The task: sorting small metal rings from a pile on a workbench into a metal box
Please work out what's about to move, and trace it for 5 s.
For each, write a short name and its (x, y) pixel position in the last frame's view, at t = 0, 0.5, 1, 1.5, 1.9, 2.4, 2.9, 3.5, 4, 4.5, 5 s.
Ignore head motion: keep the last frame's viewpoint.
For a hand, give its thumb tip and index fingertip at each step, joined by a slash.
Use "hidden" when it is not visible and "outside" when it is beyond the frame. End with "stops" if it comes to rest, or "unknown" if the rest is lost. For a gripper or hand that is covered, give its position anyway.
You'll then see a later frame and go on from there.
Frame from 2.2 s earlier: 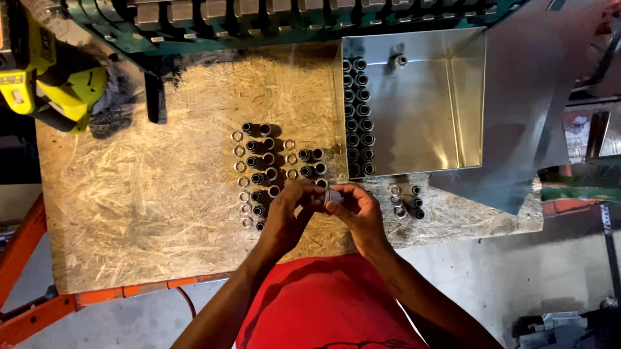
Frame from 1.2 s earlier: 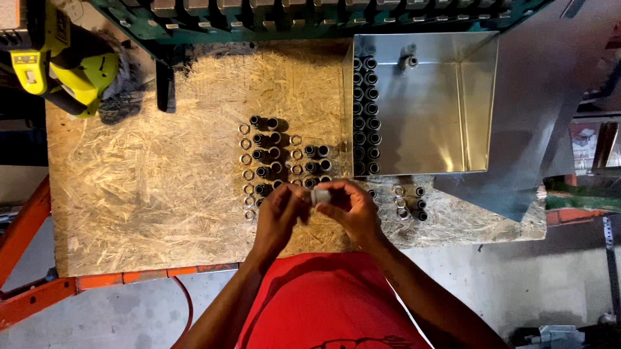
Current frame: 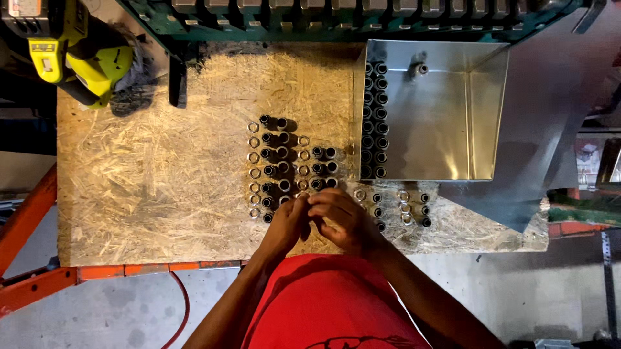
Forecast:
metal connector body: (312, 203) (313, 205) (306, 210) (302, 175) (317, 134) stops
gray connector cap nut: (322, 203) (323, 205) (317, 214) (321, 176) hidden hidden hidden (327, 129) (330, 137) stops
left hand: (310, 192)/(312, 222) (314, 211)/(314, 194) (290, 196)/(299, 197) (280, 181)/(293, 174) (284, 200)/(294, 199) (290, 207)/(297, 208) (291, 209)/(298, 210) (289, 210)/(297, 210) (288, 211)/(295, 211) (290, 211)/(296, 211) (286, 215)/(292, 215)
right hand: (313, 217)/(308, 212) (320, 211)/(322, 197) (313, 220)/(307, 208) (311, 178)/(312, 164) (322, 141)/(311, 129) (320, 145)/(312, 136) (321, 147)/(313, 137) (332, 139)/(319, 121) (336, 142)/(324, 129) (330, 146)/(320, 131) (415, 82)/(418, 66)

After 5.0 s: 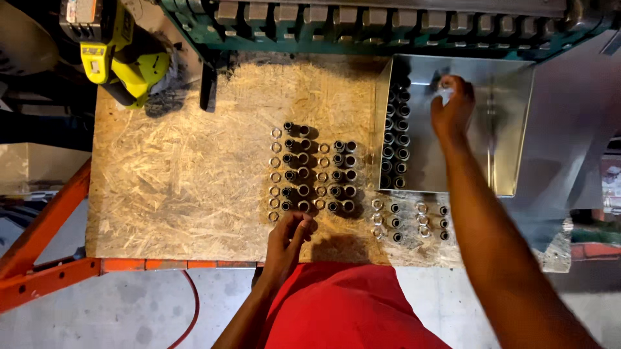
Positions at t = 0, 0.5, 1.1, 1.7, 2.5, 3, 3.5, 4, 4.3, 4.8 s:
metal connector body: (444, 91) (444, 95) (341, 220) (294, 234) (276, 233) (281, 236) (290, 235) (322, 223) (341, 208) (363, 211)
gray connector cap nut: hidden hidden (349, 221) (307, 236) (297, 235) (297, 239) (303, 239) (331, 227) (352, 214) (370, 217)
thin metal lock ring: hidden hidden hidden (291, 232) (273, 229) (277, 232) (288, 231) (318, 219) (321, 194) (326, 160)
left hand: (306, 221)/(311, 221) (307, 226)/(312, 225) (339, 231)/(341, 216) (283, 213)/(286, 253) (276, 246)/(276, 215) (270, 218)/(282, 208) (287, 225)/(295, 231) (318, 218)/(320, 213) (319, 174)/(324, 163) (323, 135)/(327, 130)
right hand: (437, 97)/(441, 81) (440, 93)/(450, 88) (346, 233)/(347, 212) (297, 246)/(308, 226) (287, 248)/(300, 226) (287, 249)/(299, 230) (294, 246)/(306, 226) (324, 235)/(333, 217) (347, 222)/(355, 206) (362, 224)/(369, 209)

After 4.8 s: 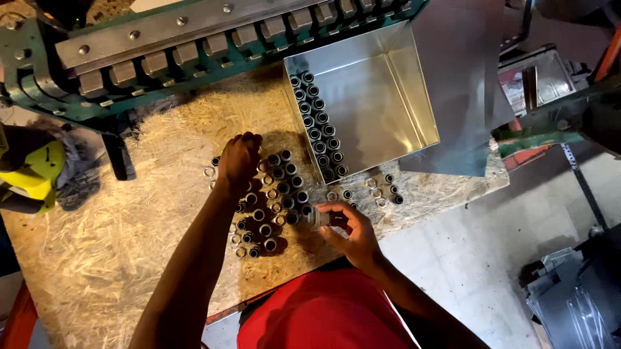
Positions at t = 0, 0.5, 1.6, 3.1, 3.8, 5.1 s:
metal connector body: (312, 217) (314, 206) (278, 246) (243, 266) (233, 267) (274, 139)
gray connector cap nut: (323, 217) (324, 205) (287, 245) (255, 263) (243, 267) hidden
thin metal lock ring: (265, 179) (261, 151) (259, 156) stops
left hand: (257, 154)/(258, 147) (258, 154)/(258, 150) (266, 240)/(272, 255) (241, 284)/(237, 254) (223, 272)/(237, 253) (209, 257)/(229, 270)
right hand: (318, 228)/(320, 210) (319, 213)/(320, 196) (287, 251)/(287, 232) (259, 267)/(259, 248) (248, 280)/(244, 265) (288, 149)/(276, 144)

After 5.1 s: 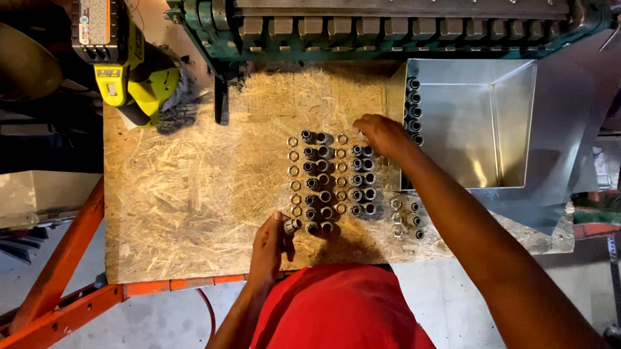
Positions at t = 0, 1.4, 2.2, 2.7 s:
left hand: (279, 214)/(292, 233) (288, 206)/(287, 196) (286, 207)/(290, 202) (289, 208)/(295, 203)
right hand: (368, 142)/(358, 134) (354, 135)/(350, 124) (355, 132)/(350, 122) (364, 131)/(357, 114)

